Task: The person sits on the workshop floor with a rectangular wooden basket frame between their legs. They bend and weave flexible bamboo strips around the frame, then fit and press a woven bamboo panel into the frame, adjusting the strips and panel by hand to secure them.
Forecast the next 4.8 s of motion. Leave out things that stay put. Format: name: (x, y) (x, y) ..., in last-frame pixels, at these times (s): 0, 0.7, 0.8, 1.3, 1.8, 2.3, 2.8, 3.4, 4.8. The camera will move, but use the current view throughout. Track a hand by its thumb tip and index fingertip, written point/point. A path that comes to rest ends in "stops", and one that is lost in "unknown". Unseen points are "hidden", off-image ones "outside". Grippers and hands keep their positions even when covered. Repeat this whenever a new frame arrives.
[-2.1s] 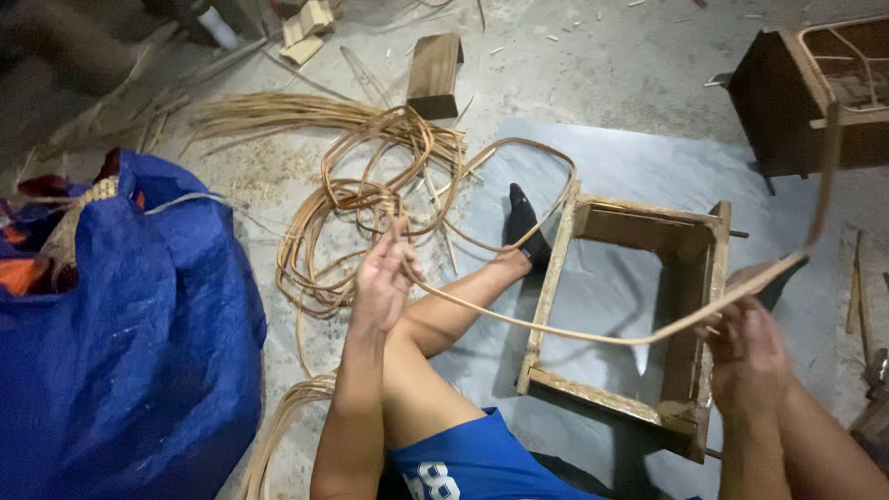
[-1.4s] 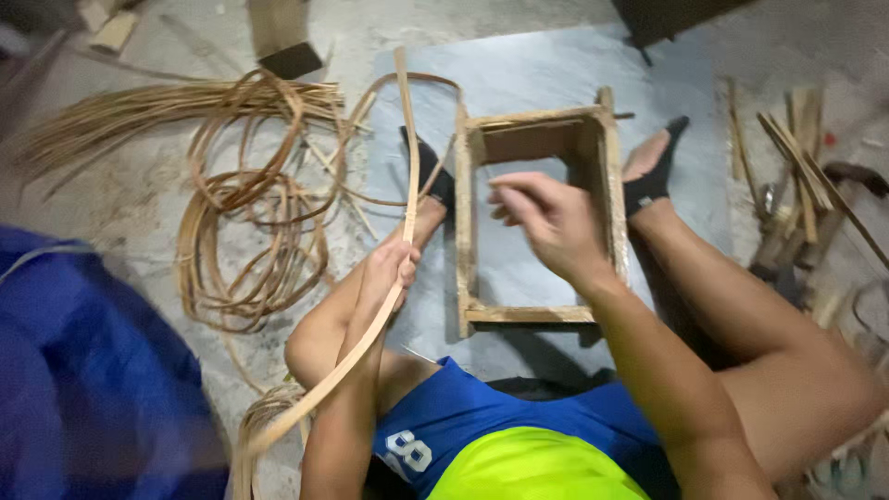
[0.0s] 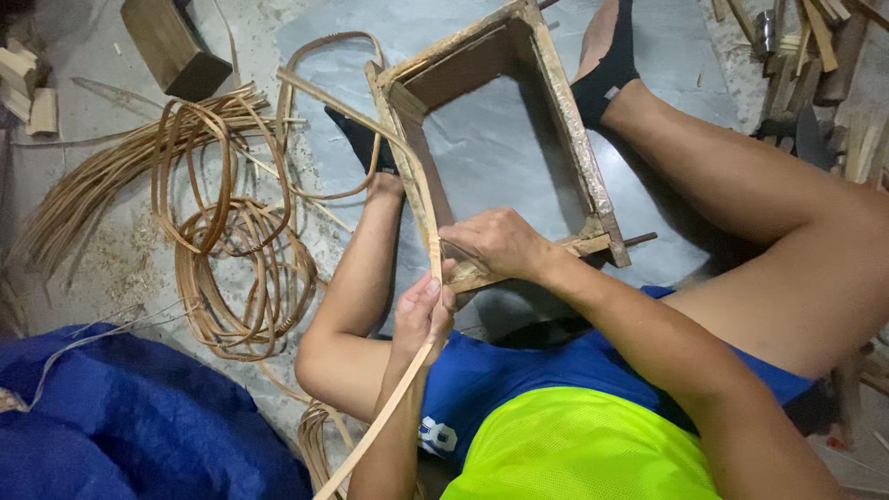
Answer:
long pale bamboo strip: (433, 326) (446, 296) (446, 275) (453, 256) (442, 314) (458, 324) (448, 333) (450, 341) hidden
left hand: (432, 284)/(449, 267) (446, 273)/(458, 264) (442, 270)/(455, 261) (450, 231)/(463, 240) (465, 248)/(451, 208) (468, 263)/(457, 227) (462, 277)/(485, 261) (482, 263)/(467, 221) (237, 230)/(250, 214)
right hand: (456, 252)/(445, 232) (455, 241)/(453, 217) (445, 239)/(447, 222) (439, 221)/(447, 216) (479, 198)/(473, 194) (467, 250)/(477, 235) (476, 238)/(467, 244) (480, 255)/(483, 244) (531, 182)/(527, 180)

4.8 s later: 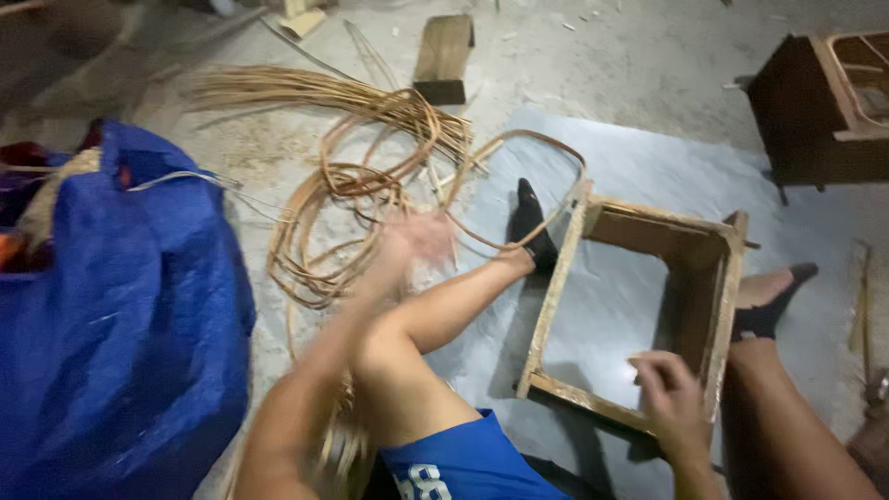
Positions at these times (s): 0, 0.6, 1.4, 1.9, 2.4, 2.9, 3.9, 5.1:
short thin binding strip: (636, 361) (623, 389) (603, 432) (594, 470) (611, 456) (601, 462) (640, 394) (874, 440)
brown bamboo hoop: (517, 190) (517, 190) (517, 190) (517, 190) (517, 190) (517, 190) (517, 190) (660, 182)
left hand: (429, 233)/(440, 228) (544, 434)/(538, 430) (554, 403)/(556, 404) (578, 459)/(571, 463) (580, 423)/(589, 417) (571, 446)/(568, 452) (610, 407)/(610, 406) (581, 143)/(600, 103)
right hand: (640, 372)/(636, 367) (619, 449)/(625, 448) (616, 456)/(605, 452) (614, 487)/(611, 483) (628, 485)/(615, 475) (639, 488)/(639, 499) (646, 419)/(632, 397) outside

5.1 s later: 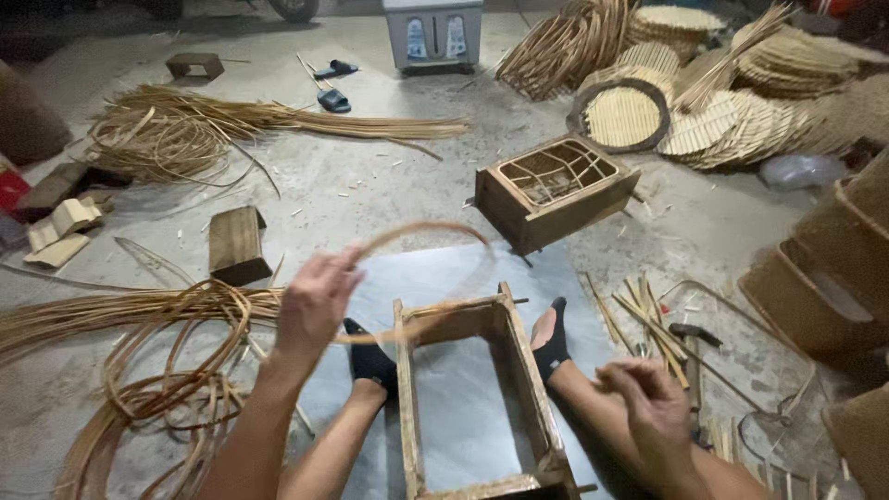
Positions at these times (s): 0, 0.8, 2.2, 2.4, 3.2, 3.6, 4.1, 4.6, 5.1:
short thin binding strip: (606, 382) (503, 335) (503, 376) (503, 375) (487, 355) (484, 373) (497, 375) (500, 389) (501, 377)
brown bamboo hoop: (410, 282) (503, 434) (504, 436) (506, 436) (510, 442) (489, 439) (506, 439) (514, 449) (515, 438)
left hand: (352, 276)/(351, 248) (479, 369)/(477, 351) (489, 371)/(490, 352) (489, 370)/(492, 349) (494, 390)/(479, 374) (472, 377)/(480, 374) (484, 386)/(489, 370) (480, 402)/(490, 382) (483, 388)/(489, 376)
right hand: (610, 377)/(607, 371) (506, 364)/(507, 351) (520, 366)/(526, 364) (511, 408)/(506, 389) (485, 350)/(494, 349) (515, 374)/(517, 364) (496, 408)/(488, 396) (486, 358)/(500, 360) (505, 424)/(494, 404)

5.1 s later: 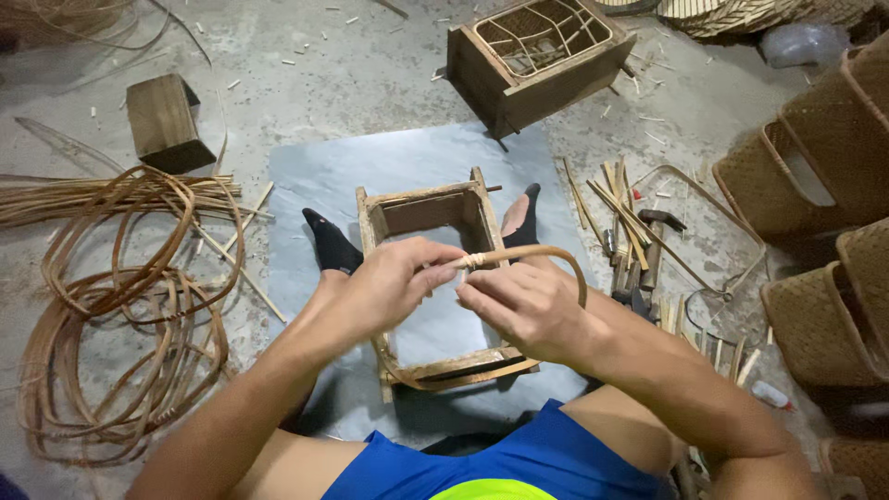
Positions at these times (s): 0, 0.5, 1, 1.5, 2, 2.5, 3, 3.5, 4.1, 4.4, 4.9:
short thin binding strip: (469, 262) (477, 283) (417, 260) (432, 302) (444, 309) (449, 316) (452, 327) (450, 339) (446, 348) (447, 349) (366, 233)
brown bamboo hoop: (482, 319) (492, 330) (427, 283) (397, 343) (584, 368) (622, 375) (631, 391) (629, 415) (623, 439) (618, 438) (477, 309)
left hand: (450, 274)/(457, 262) (443, 296)/(459, 267) (409, 263)/(421, 253) (426, 309)/(435, 299) (438, 314)/(443, 302) (444, 326)/(446, 312) (448, 334)/(452, 323) (447, 350)/(448, 335) (444, 361)/(446, 344) (443, 365)/(446, 352) (339, 271)/(341, 246)
right hand: (472, 308)/(461, 289) (456, 270)/(457, 280) (443, 275)/(437, 259) (440, 304)/(440, 303) (450, 306)/(450, 307) (459, 319)/(459, 318) (463, 328)/(463, 327) (460, 341)/(459, 340) (458, 348)/(452, 352) (457, 354)/(453, 358) (568, 195)/(517, 195)

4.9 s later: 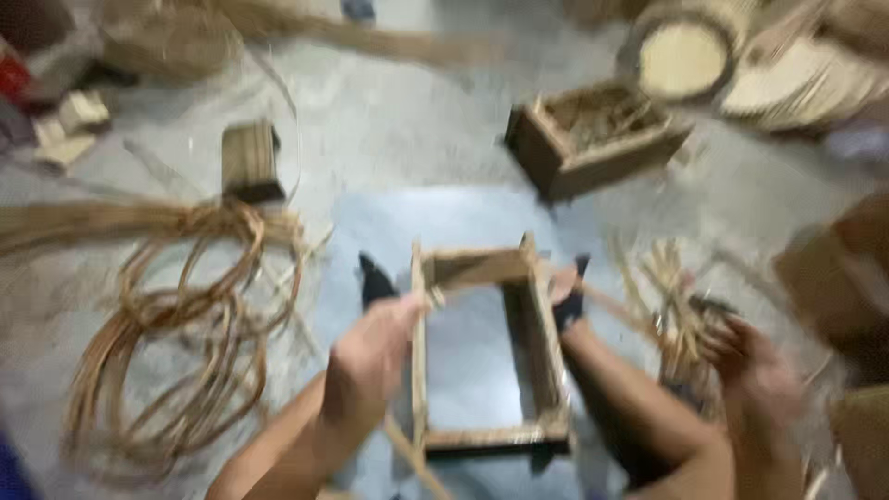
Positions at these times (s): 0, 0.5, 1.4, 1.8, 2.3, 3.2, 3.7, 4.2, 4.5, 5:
short thin binding strip: (433, 297) hidden hidden hidden hidden (534, 354) (569, 380) hidden hidden hidden
brown bamboo hoop: (535, 389) hidden hidden hidden (393, 248) (548, 265) (544, 272) (602, 325) (471, 333) (437, 351)
long wooden-handled knife: (686, 403) (686, 403) (686, 403) (686, 403) (686, 403) outside outside (688, 498) outside outside
left hand: (403, 330)/(409, 306) (363, 261)/(398, 285) (370, 266)/(380, 269) (365, 262)/(387, 261) (389, 307)/(391, 300) (535, 365)/(535, 357) (569, 392)/(568, 379) (584, 459)/(581, 456) (454, 465)/(466, 452) (427, 479)/(440, 462)
right hand: (631, 283)/(577, 276) (588, 253)/(519, 262) (568, 253)/(519, 257) (549, 251)/(519, 252) (843, 447)/(857, 427) (661, 496)/(648, 434) (608, 424)/(574, 378) (673, 404)/(679, 396) (757, 461)/(794, 470) (687, 410)/(706, 406)

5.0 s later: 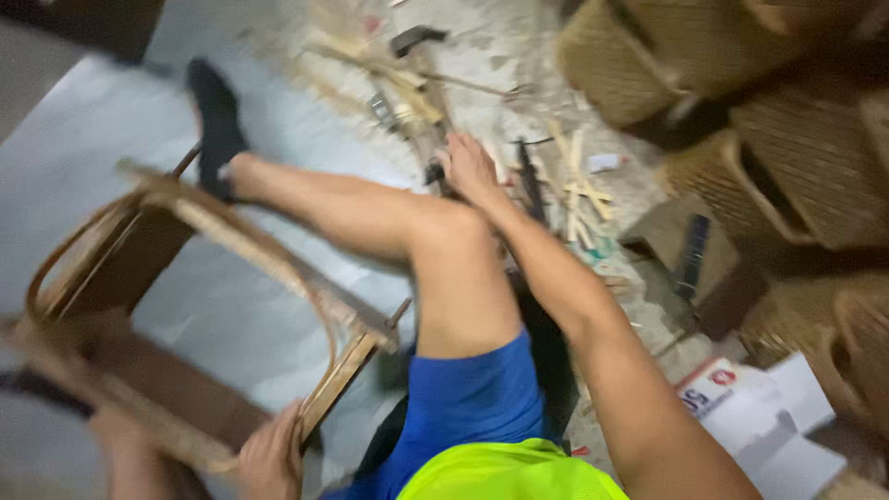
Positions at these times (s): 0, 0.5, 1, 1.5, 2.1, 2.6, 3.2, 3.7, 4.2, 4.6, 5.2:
brown bamboo hoop: (181, 333) (192, 305) (179, 310) (179, 329) (178, 344) (200, 333) (199, 292) (227, 296) (190, 300) (191, 319) (186, 325)
wooden clamp with black band: (582, 289) (582, 289) (582, 289) (582, 289) (582, 289) (629, 336) (325, 363) (229, 426) (252, 421) stops
left hand: (297, 423)/(295, 399) (307, 392)/(311, 370) (312, 392)/(314, 379) (281, 421)/(281, 409) (262, 431)/(261, 422) (293, 420)/(290, 408) (315, 370)/(312, 353) (323, 384)/(314, 360) (322, 398)/(317, 364) (350, 347)/(357, 319) (379, 357)/(388, 327)
right hand: (438, 148)/(450, 128) (461, 125)/(461, 85) (500, 101)/(521, 52) (552, 211)/(573, 180) (550, 291)/(550, 285) (602, 297)/(615, 282) (444, 322)/(414, 218) (339, 423)/(297, 385) (252, 184)/(243, 166) unknown

